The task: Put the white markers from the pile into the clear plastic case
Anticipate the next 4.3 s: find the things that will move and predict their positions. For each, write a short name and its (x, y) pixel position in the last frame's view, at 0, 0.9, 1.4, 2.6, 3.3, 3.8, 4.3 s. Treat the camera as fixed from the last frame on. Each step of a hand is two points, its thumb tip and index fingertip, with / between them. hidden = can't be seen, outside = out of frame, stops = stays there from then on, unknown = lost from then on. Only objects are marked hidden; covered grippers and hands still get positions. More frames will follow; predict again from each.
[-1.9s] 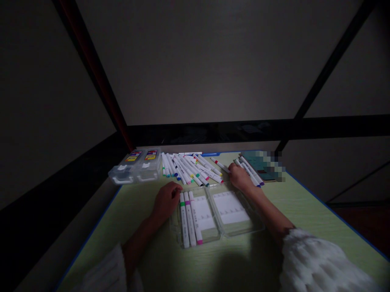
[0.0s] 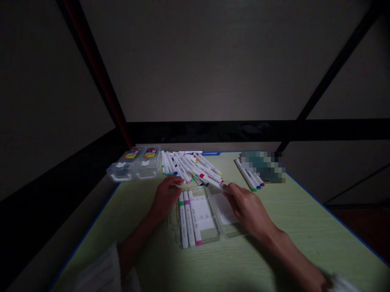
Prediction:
white marker with red band: (212, 182) (208, 186) (206, 190) (202, 196) (201, 197) stops
left hand: (179, 189)/(183, 183) (185, 188)/(185, 175) (185, 189)/(185, 176) (185, 191)/(184, 176) (185, 190)/(185, 178) stops
right hand: (228, 195)/(224, 196) (225, 199)/(220, 199) (219, 204)/(217, 204) (214, 214)/(203, 205) (208, 219)/(203, 209) (211, 215)/(213, 218) (212, 217)/(205, 217)

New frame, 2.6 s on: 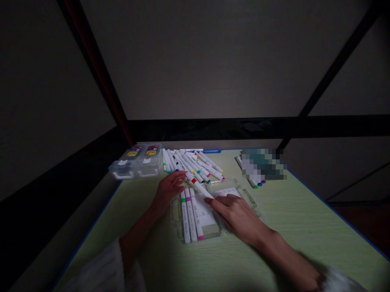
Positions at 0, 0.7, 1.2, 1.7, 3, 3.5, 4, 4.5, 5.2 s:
white marker with red band: (204, 192) (202, 193) (204, 194) (203, 195) (200, 201) (201, 208) stops
left hand: (186, 187)/(185, 173) (186, 187)/(186, 175) (187, 187)/(186, 176) (187, 187)/(186, 177) (187, 189)/(188, 179) (190, 195)/(195, 187) (187, 192)/(196, 190) (187, 192)/(196, 189) (189, 194)/(199, 191)
right hand: (215, 210)/(204, 202) (209, 215)/(204, 205) (212, 211)/(214, 214) (213, 213)/(207, 213) (207, 225)/(207, 220) (201, 236)/(208, 235) stops

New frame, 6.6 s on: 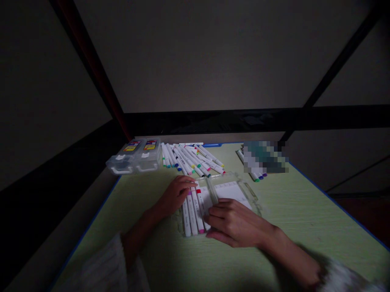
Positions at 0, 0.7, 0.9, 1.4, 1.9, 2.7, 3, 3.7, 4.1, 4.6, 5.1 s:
left hand: (190, 188)/(199, 188) (190, 189)/(199, 186) (190, 189)/(198, 187) (190, 189)/(199, 187) (190, 189)/(198, 187) (180, 181)/(187, 181) (181, 181)/(188, 181) (182, 185)/(190, 182) stops
right hand: (207, 237)/(209, 227) (214, 240)/(200, 209) (213, 239)/(200, 209) (213, 240)/(200, 212) (213, 240)/(201, 212) (212, 239)/(200, 211) (213, 238)/(200, 211) (213, 238)/(200, 211) (214, 240)/(201, 211) (216, 214)/(209, 196) (224, 180)/(222, 170)

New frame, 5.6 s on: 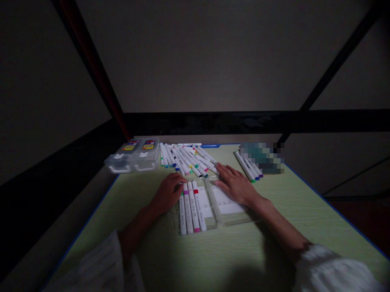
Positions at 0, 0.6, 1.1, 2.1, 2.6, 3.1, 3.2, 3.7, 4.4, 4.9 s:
white marker with yellow end: (207, 157) (207, 157) (209, 156) (213, 159) (216, 159) (216, 160) (217, 161) (225, 164) (225, 164) (222, 163)
right hand: (216, 182)/(216, 166) (215, 181)/(216, 168) (215, 181)/(218, 166) (218, 177)/(221, 173) (218, 178)/(221, 175) (224, 174)/(221, 171) (226, 175)/(221, 171) (230, 175)/(223, 171) (229, 175)/(229, 175) (228, 177)/(223, 178)

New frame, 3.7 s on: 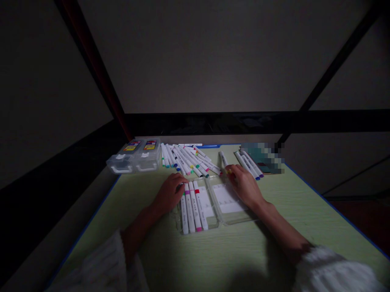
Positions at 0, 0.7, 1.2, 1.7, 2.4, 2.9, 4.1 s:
white marker with yellow end: (226, 164) (226, 164) (223, 163) (214, 161) (200, 180) (199, 178) (209, 181)
left hand: (183, 185)/(189, 185) (183, 185)/(189, 185) (183, 185)/(190, 185) (180, 183)/(188, 174) (179, 178)/(178, 160) (176, 175)/(179, 166) (195, 195)/(196, 189)
right hand: (231, 175)/(224, 171) (229, 176)/(230, 175) (229, 177)/(224, 178) (223, 183)/(220, 186) (219, 195)/(217, 199) (225, 190)/(216, 190) (230, 171)/(230, 165)

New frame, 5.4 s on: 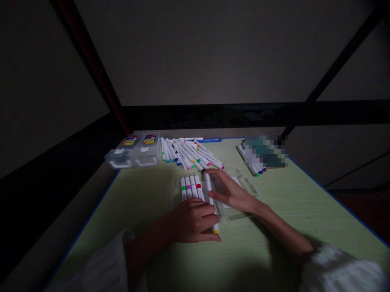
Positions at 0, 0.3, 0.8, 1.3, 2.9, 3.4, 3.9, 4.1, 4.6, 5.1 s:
left hand: (222, 244)/(215, 222) (222, 244)/(214, 222) (222, 240)/(215, 222) (221, 241)/(214, 221) (197, 168)/(202, 170) (196, 168)/(200, 168) (196, 167)/(198, 167) (195, 169)/(199, 167) (201, 171)/(203, 169) (201, 172)/(203, 167)
right hand: (210, 193)/(205, 173) (208, 193)/(204, 174) (207, 194)/(204, 174) (207, 194)/(202, 176) (217, 226)/(209, 225) unknown

